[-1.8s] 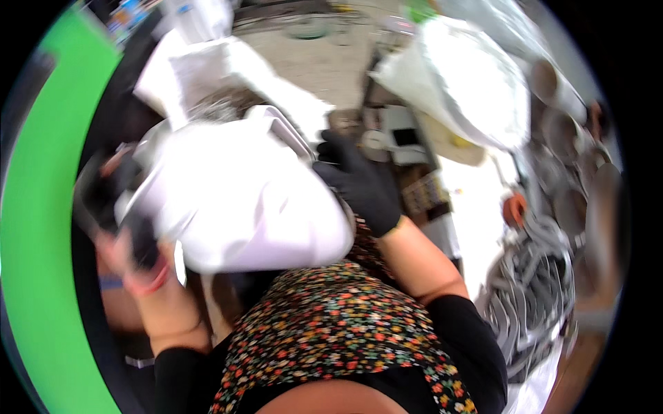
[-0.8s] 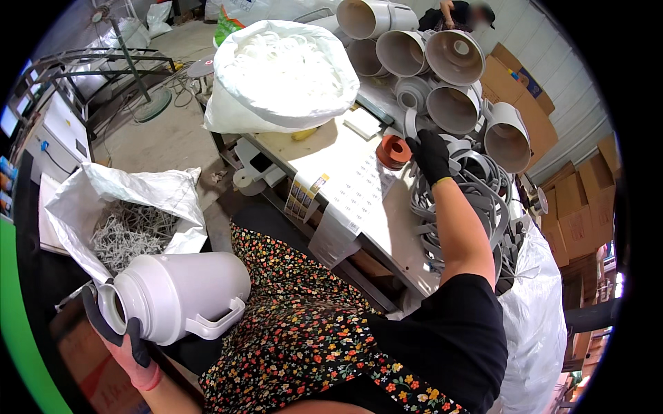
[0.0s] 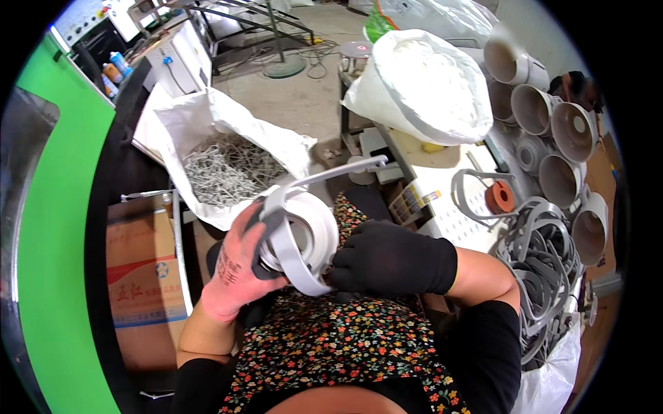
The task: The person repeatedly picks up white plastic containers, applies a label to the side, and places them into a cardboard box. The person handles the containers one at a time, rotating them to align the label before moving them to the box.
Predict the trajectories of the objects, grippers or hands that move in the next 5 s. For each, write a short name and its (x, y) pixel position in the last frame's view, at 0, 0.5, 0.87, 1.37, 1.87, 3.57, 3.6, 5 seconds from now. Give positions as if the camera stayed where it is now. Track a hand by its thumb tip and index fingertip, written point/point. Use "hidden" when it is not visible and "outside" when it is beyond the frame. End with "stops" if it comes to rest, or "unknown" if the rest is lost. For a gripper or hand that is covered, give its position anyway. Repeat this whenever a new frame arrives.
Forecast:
white plastic jug shell: (300, 236) (267, 247) (268, 269) (273, 286) (300, 264) (570, 119) (591, 134) hidden
grey U-shaped plastic handle: (285, 202) (344, 32) (272, 94) (176, 278) (258, 129) hidden hidden hidden
left hand: (292, 282)/(274, 214) (253, 288)/(188, 229) (224, 322)/(220, 264) (200, 310)/(201, 229) (261, 240)/(265, 216) (272, 217)/(294, 216) (272, 219)/(292, 217) (199, 344)/(194, 350)
right hand: (351, 270)/(340, 262) (394, 124)/(364, 119) (323, 148)/(303, 159) (289, 232)/(278, 186) (340, 177)/(327, 169) (571, 195)/(567, 170) (592, 196)/(587, 170) (320, 226)/(318, 230)

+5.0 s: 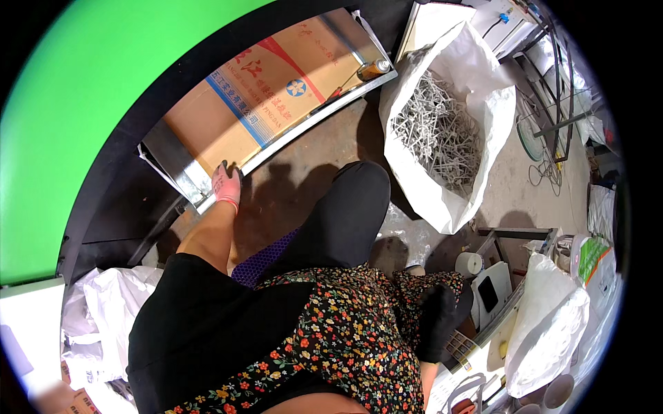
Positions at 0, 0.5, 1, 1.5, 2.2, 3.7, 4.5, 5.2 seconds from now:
white plastic jug shell: hidden (221, 148) (221, 148) (223, 115) (213, 137) (423, 292) (438, 279) (419, 275)
left hand: (235, 167)/(224, 163) (237, 160)/(229, 162) (197, 137)/(168, 127) (263, 141)/(267, 118) (260, 120)/(259, 108) (404, 321)/(444, 279) (430, 298)/(470, 234) (408, 294)/(446, 248)
right hand: (444, 294)/(437, 288) (419, 282)/(412, 288) (410, 283)/(405, 287) (408, 289)/(403, 287) (400, 291)/(397, 286) (403, 322)/(417, 309) (525, 359)/(532, 357) (534, 349)/(535, 348)

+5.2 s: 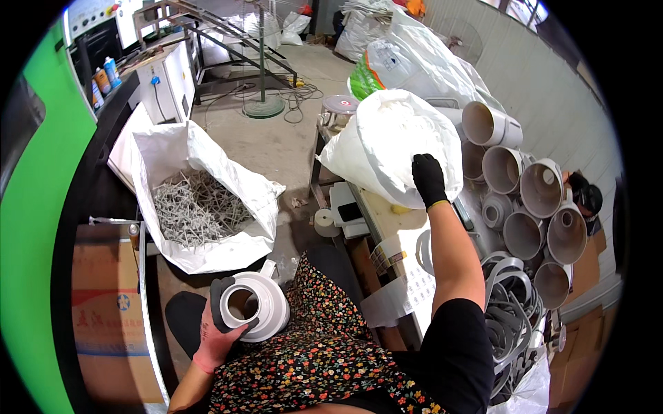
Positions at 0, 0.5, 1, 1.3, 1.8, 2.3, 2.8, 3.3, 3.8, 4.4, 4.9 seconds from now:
white plastic jug shell: (254, 304) (266, 305) (260, 309) (260, 312) (264, 308) (272, 310) (245, 297) (219, 274) (218, 282) (214, 281) (219, 277)
translucent white sealing ring: (420, 153) (268, 303) hidden hidden hidden hidden hidden hidden hidden hidden hidden
left hand: (250, 325)/(222, 282) (275, 326)/(247, 271) (296, 352)/(296, 298) (296, 350)/(293, 296) (301, 353)/(308, 313) (241, 267)/(233, 242) (208, 240)/(215, 237) (166, 196)/(174, 184) (169, 210)/(173, 197) (167, 210)/(172, 195) (176, 198)/(183, 188)
right hand: (414, 166)/(415, 164) (285, 314)/(272, 299) (306, 347)/(300, 340) (301, 341)/(294, 334) (308, 344)/(303, 341) (318, 349)/(312, 345) (408, 309)/(416, 302) (406, 304)/(411, 299) (409, 306)/(415, 301) (407, 310)/(419, 301) (407, 308)/(412, 306)

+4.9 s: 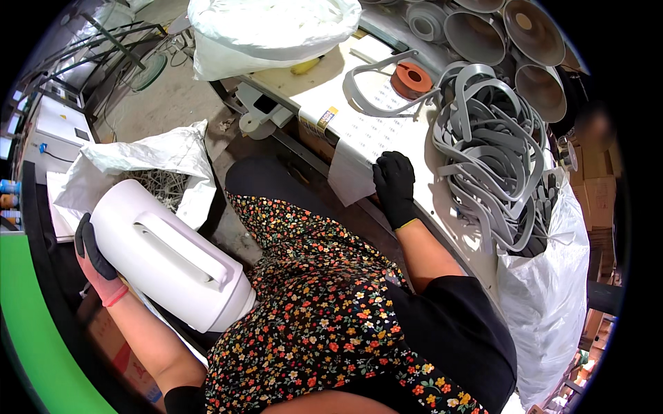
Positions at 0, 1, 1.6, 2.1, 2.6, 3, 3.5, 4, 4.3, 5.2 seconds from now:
white plastic jug shell: (171, 257) (168, 264) (168, 269) (169, 268) (169, 267) (155, 263) (157, 244) (185, 246) (193, 243) (184, 243)
left hand: (90, 231)/(91, 216) (95, 246)/(88, 230) (87, 253)/(87, 239) (96, 254)/(90, 239) (88, 255)/(87, 242) (86, 225)/(85, 213) (63, 253)/(62, 238) (99, 213)/(105, 191) (108, 209)/(114, 191) (110, 213)/(108, 201)
right hand: (377, 168)/(380, 163) (374, 162)/(378, 158) (368, 192)/(370, 184) (378, 158)/(380, 146) (379, 158)/(372, 149) (147, 198)/(131, 158) (182, 183)/(175, 164) (226, 192)/(223, 188) (333, 117)/(339, 102) (316, 138)/(317, 134)

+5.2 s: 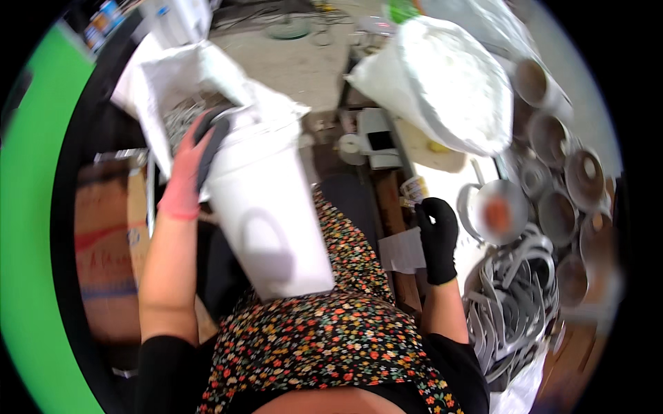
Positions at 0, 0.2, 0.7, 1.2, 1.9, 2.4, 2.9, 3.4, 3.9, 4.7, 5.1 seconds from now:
white plastic jug shell: (267, 207) (268, 207) (270, 218) (281, 207) (232, 203) (247, 207) (238, 226) (252, 255) (242, 256) (315, 240) (324, 242)
grey U-shaped plastic handle: (465, 210) (465, 210) (465, 210) (465, 210) (465, 210) (482, 186) (467, 176) (310, 80) (150, 269) (259, 104) (283, 127)
gold and blue brand label: (416, 202) (347, 195) (280, 198) (285, 196) hidden hidden hidden hidden hidden hidden hidden
left hand: (222, 124)/(226, 110) (238, 118)/(242, 99) (237, 140)/(238, 118) (257, 204)/(259, 126) (82, 175)/(74, 110) (204, 212)/(165, 150) (221, 254)/(177, 191) (250, 291)/(200, 263) (226, 319)/(213, 226) (270, 183)/(285, 173) (284, 214)/(277, 175)
right hand: (419, 209)/(422, 207) (354, 197)/(357, 186) (305, 187)/(305, 182) (308, 189)/(308, 184) (317, 172)/(302, 156) (443, 170)/(445, 165) (486, 182)/(486, 174) (294, 192)/(291, 155) (284, 194)/(274, 158) (343, 154)/(323, 147) (348, 160)/(326, 165)

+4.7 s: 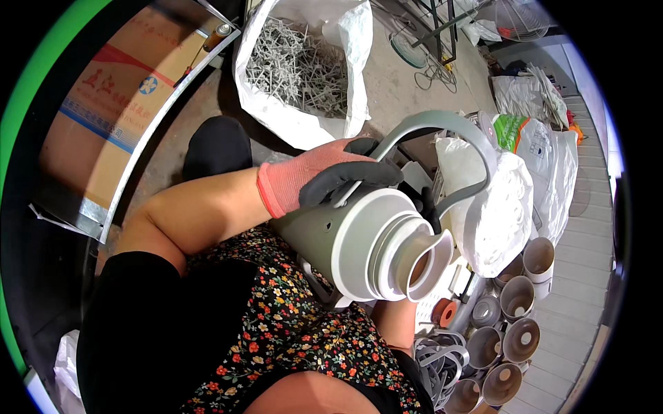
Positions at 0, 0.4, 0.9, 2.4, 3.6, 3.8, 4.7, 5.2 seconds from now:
white plastic jug shell: (363, 240) (363, 246) (340, 232) (363, 233) outside outside (426, 413) (508, 385)
grey U-shaped plastic handle: (440, 121) (429, 149) (475, 143) (503, 154) hidden hidden hidden hidden
left hand: (389, 175)/(397, 176) (361, 200)/(376, 166) (373, 152)/(385, 137) (340, 238)/(327, 225) (381, 128)/(400, 125) (341, 111)/(355, 104) (247, 72)/(264, 68) (248, 113)/(250, 99)
right hand: (433, 200)/(418, 179) (427, 205)/(410, 193) (417, 220)/(409, 206) (420, 183)/(425, 151) outside outside (444, 404)/(447, 404) (512, 357)/(521, 353)

